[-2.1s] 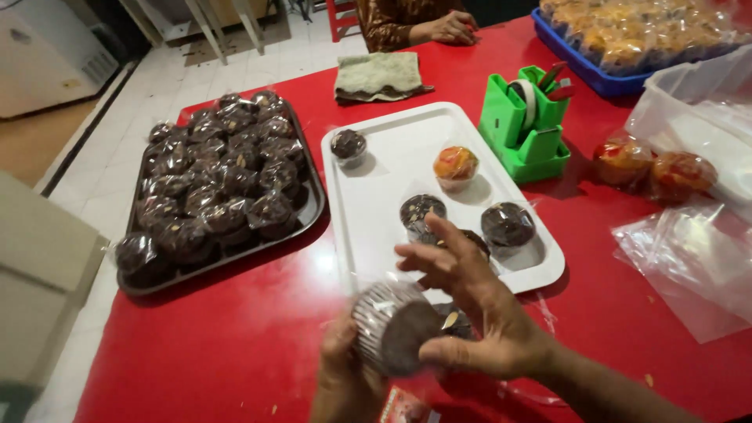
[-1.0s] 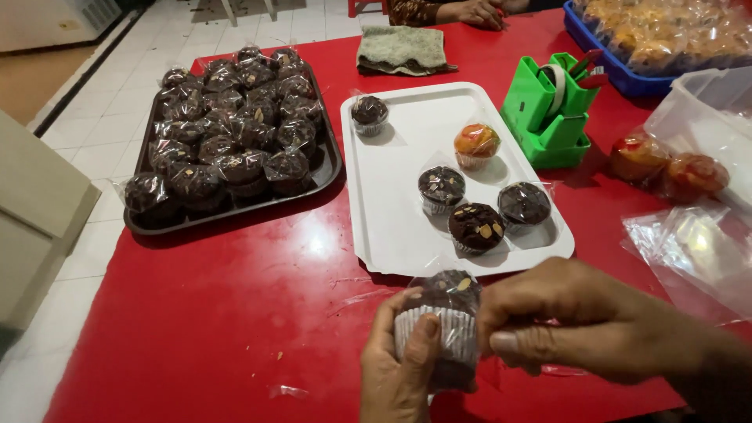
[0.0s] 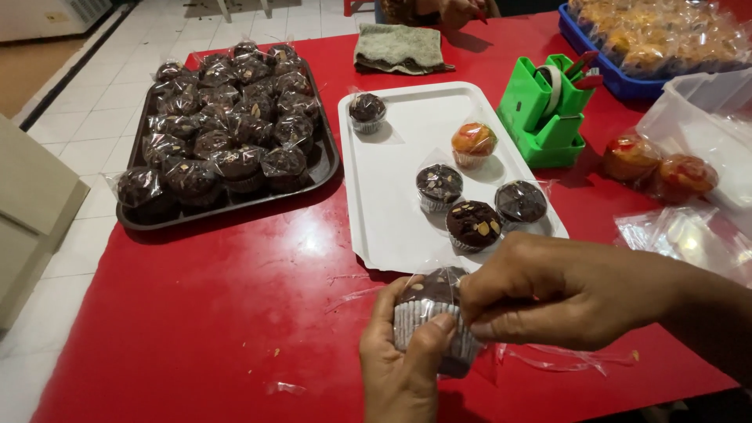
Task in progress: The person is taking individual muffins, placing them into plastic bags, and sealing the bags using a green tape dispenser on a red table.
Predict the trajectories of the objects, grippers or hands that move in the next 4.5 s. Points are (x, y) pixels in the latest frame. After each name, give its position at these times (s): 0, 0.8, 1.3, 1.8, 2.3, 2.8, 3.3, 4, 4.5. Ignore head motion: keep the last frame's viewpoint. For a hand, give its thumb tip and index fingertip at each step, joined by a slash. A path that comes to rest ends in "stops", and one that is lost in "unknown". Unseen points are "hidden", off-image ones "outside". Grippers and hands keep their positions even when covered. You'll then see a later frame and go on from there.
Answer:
wrapped chocolate almond muffin: (434, 320) (431, 314) (407, 313) (409, 306) (406, 288) (418, 270) (423, 261) (475, 264) (510, 248)
left hand: (440, 317)/(431, 280) (451, 336)/(421, 279) (446, 312)/(383, 275) (438, 308)/(379, 261) (426, 301)/(379, 243) (428, 286)/(392, 225) (406, 252)/(408, 219) (456, 277)/(415, 218) (466, 276)/(453, 242)
right hand: (469, 333)/(495, 346) (476, 344)/(489, 340) (447, 333)/(465, 328) (470, 287)/(476, 280) (466, 307)/(467, 295) (458, 277)/(478, 273) (492, 285)/(484, 213) (505, 267)/(477, 201) (524, 305)/(559, 191)

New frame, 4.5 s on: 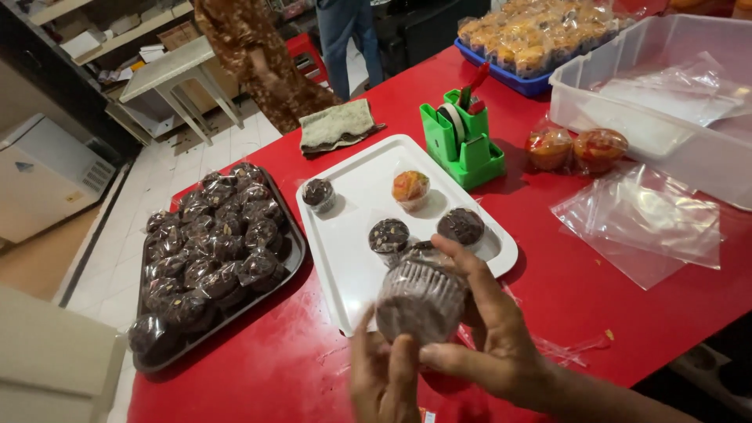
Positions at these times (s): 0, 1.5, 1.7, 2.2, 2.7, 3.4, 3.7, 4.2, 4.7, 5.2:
wrapped chocolate almond muffin: (422, 298) (438, 352) (438, 356) (438, 349) (427, 338) (416, 348) (418, 355) (417, 356) (409, 353) (410, 358)
left hand: (398, 335)/(390, 303) (418, 355)/(417, 354) (420, 358)/(400, 302) (416, 363)/(426, 305) (423, 370)/(402, 306) (405, 381)/(397, 346) (417, 386)/(398, 367) (412, 386)/(406, 393) (387, 364)/(392, 367) (391, 362)/(385, 367)
right hand: (430, 353)/(436, 241) (479, 402)/(430, 289) (458, 405)/(451, 307) (449, 397)/(442, 330) (445, 387)/(431, 301) (448, 397)/(419, 313) (445, 403)/(412, 328) (444, 400)/(412, 339) (432, 396)/(405, 343) (434, 397)/(413, 346)

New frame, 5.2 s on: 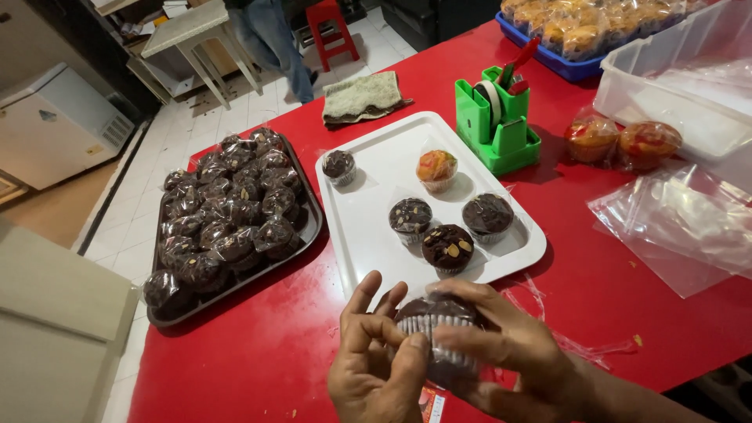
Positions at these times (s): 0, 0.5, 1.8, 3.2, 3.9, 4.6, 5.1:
wrapped chocolate almond muffin: (437, 338) (452, 324) (461, 321) (459, 314) (467, 197) (503, 155) (503, 151)
left hand: (416, 341)/(408, 344) (443, 335)/(431, 286) (453, 370)/(434, 347) (453, 321)/(446, 273) (479, 211)/(454, 153) (519, 170)/(503, 108) (525, 175)/(515, 126)
right hand: (458, 381)/(446, 327) (482, 367)/(456, 311) (477, 366)/(478, 309) (476, 354)/(469, 304) (515, 115)/(524, 123) (519, 117)/(521, 117) (516, 145)/(518, 144)

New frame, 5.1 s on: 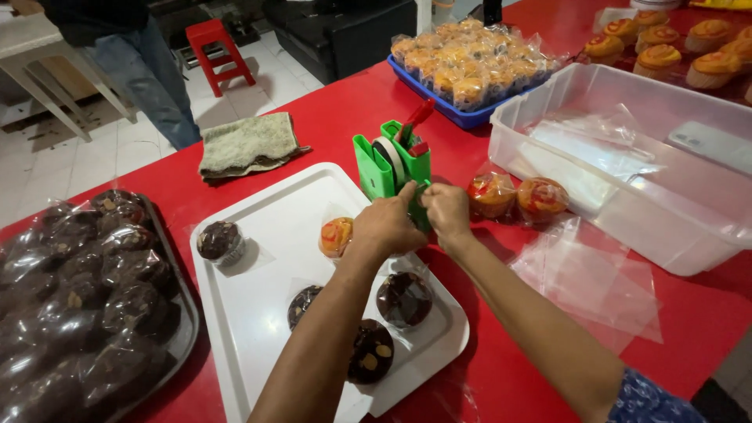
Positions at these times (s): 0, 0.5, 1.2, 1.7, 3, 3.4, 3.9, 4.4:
wrapped chocolate almond muffin: (407, 225) (411, 222) (415, 378) (410, 398) (350, 411) outside outside outside
left hand: (430, 240)/(414, 185) (422, 233)/(404, 195) (413, 317)/(402, 276) (413, 335)/(389, 282) (382, 372)/(353, 300) (350, 372)/(261, 307) (242, 343)/(255, 326) (231, 345)/(241, 348)
right hand: (417, 198)/(420, 196) (441, 203)/(441, 208) (430, 351)/(442, 365) (436, 349)/(457, 370) (397, 366)/(425, 365) (339, 358)/(313, 272) outside/(280, 314) (318, 411)/(295, 308)

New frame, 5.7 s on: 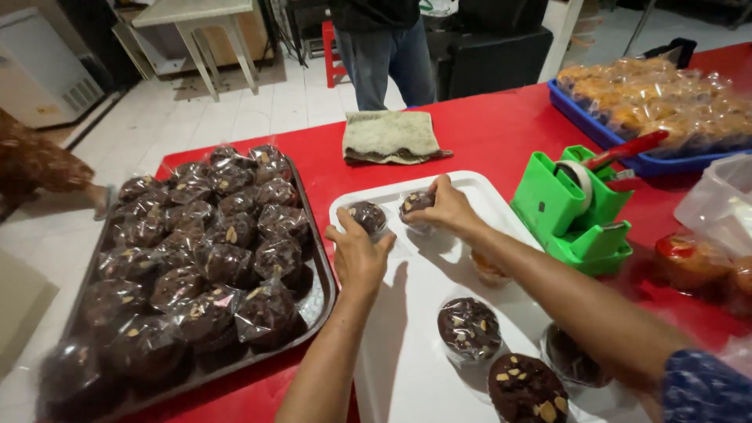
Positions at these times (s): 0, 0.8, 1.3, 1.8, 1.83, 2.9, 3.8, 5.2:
wrapped chocolate almond muffin: (419, 210) (399, 197) stops
wrapped orange swirl muffin: (490, 264) (490, 264) (495, 253) (632, 401) (636, 413) (692, 395) (731, 400) (731, 400)
left hand: (393, 238)/(342, 211) (371, 234)/(341, 199) (417, 269)/(403, 250) outside/(532, 362) outside/(539, 370) (549, 292)/(524, 251) (580, 244)/(579, 206) outside/(554, 347)
right hand: (403, 224)/(428, 191) (408, 208)/(430, 171) (485, 268)/(474, 229) (653, 352)/(544, 314) (645, 353)/(543, 322) (656, 420)/(670, 368) (580, 209)/(581, 212) (705, 322)/(694, 313)

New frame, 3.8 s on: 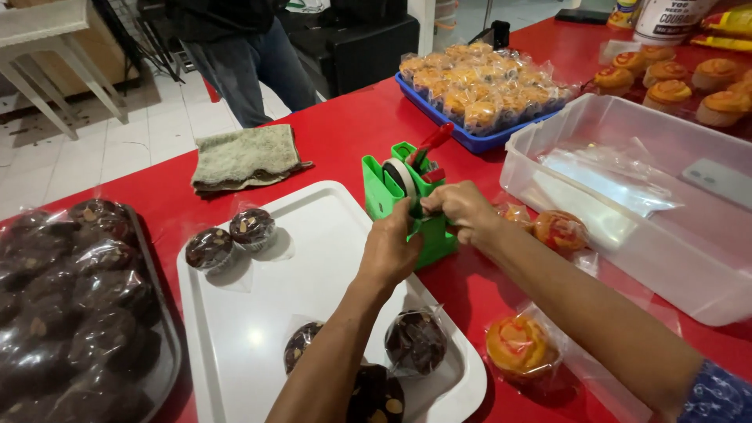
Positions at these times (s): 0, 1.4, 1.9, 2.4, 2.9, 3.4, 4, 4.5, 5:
unwrapped chocolate almond muffin: (376, 397) (377, 411) outside outside (391, 422) outside stops
wrapped dark chocolate muffin: (415, 342) (415, 342) (415, 342) (415, 342) (416, 346) (455, 348) outside outside outside
left hand: (420, 238)/(413, 202) outside/(396, 352) outside/(386, 389) outside/(380, 377) outside/(421, 407) outside/(410, 403) outside outside outside
right hand: (421, 202)/(424, 204) (488, 302)/(483, 295) (465, 422)/(458, 392) outside/(452, 402) (421, 375)/(392, 293) (478, 352)/(434, 280) outside/(432, 366) outside/(444, 372) outside/(473, 395)

